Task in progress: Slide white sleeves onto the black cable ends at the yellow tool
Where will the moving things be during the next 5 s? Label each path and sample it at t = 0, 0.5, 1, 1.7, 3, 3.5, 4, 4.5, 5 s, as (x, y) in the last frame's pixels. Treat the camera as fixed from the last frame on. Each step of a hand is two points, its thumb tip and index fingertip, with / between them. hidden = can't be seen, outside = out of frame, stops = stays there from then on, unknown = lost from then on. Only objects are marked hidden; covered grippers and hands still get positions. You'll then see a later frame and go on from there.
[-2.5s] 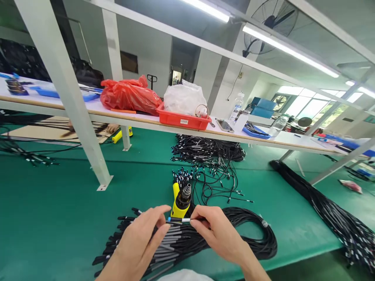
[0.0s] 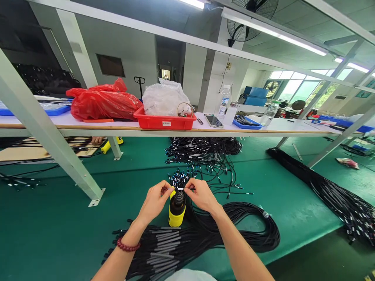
left hand: (174, 187)/(171, 193) (174, 185)/(170, 200) (174, 188)/(173, 193) (173, 188)/(174, 189) (173, 187)/(171, 195) (174, 186)/(168, 201) (174, 188)/(172, 192) (173, 187)/(170, 194) (172, 185)/(167, 201)
right hand: (187, 189)/(185, 192) (187, 190)/(184, 192) (187, 190)/(184, 191) (188, 189)/(185, 191) (187, 190)/(186, 194) (187, 189)/(186, 198) (188, 189)/(186, 192) (186, 188)/(185, 194) (186, 189)/(187, 200)

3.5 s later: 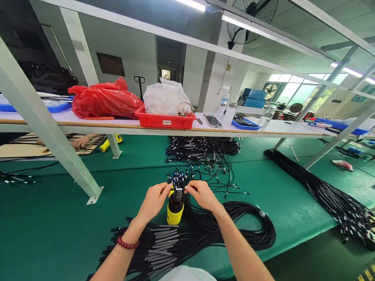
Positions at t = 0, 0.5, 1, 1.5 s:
left hand: (173, 183)/(167, 198) (173, 185)/(172, 189) (172, 184)/(169, 192) (171, 183)/(166, 198)

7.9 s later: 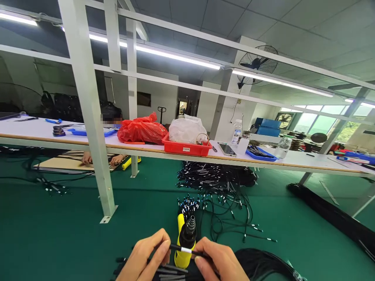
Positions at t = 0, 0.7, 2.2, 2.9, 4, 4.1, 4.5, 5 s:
black cable with white sleeve: (186, 251) (186, 251) (197, 213) stops
right hand: (195, 262)/(192, 264) (194, 255)/(191, 267) (203, 212)/(202, 218) (203, 212)/(201, 216) (201, 211)/(203, 220) (201, 211)/(203, 220) (202, 213)/(202, 218) (201, 212)/(202, 224)

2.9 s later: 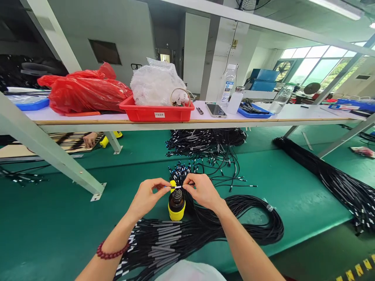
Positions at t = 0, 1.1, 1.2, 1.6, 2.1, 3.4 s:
black cable with white sleeve: (178, 187) (177, 188) (177, 188) (178, 187) (177, 189) (162, 232)
left hand: (171, 187)/(172, 189) (169, 186)/(166, 197) (170, 186)/(167, 195) (171, 188)/(169, 190) (169, 185)/(165, 197) (130, 233)/(129, 233)
right hand: (186, 185)/(184, 189) (183, 186)/(186, 193) (183, 186)/(186, 193) (185, 187)/(186, 191) (183, 186)/(185, 197) (189, 226)/(186, 227)

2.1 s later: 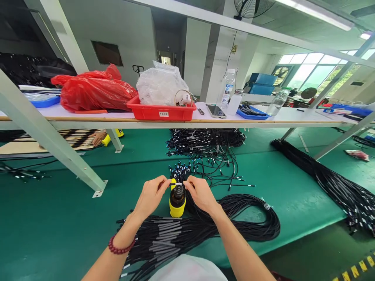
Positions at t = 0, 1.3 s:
black cable with white sleeve: (179, 183) (163, 226)
left hand: (172, 179)/(167, 191) (131, 228)/(130, 228)
right hand: (185, 181)/(187, 191) (189, 220)/(187, 222)

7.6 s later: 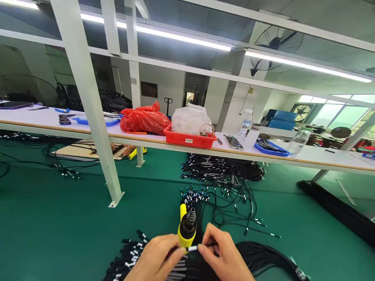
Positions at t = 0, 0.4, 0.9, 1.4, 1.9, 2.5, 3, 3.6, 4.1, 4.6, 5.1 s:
black cable with white sleeve: (192, 248) (196, 213) (195, 207) stops
left hand: (182, 243)/(182, 251) (188, 204)/(181, 222) (189, 201)/(181, 215) (189, 202)/(183, 213) (189, 203)/(186, 210) (189, 202)/(183, 214) (188, 204)/(186, 208) (189, 201)/(182, 214) (187, 200)/(182, 214) (188, 201)/(183, 210) (188, 200)/(181, 213)
right hand: (200, 246)/(204, 251) (202, 212)/(207, 217) (201, 208)/(204, 212) (201, 208)/(204, 211) (201, 208)/(201, 211) (200, 209)/(198, 213) (201, 209)/(199, 211) (201, 208)/(200, 215) (203, 208)/(199, 214) (201, 209)/(199, 211) (202, 208)/(198, 216)

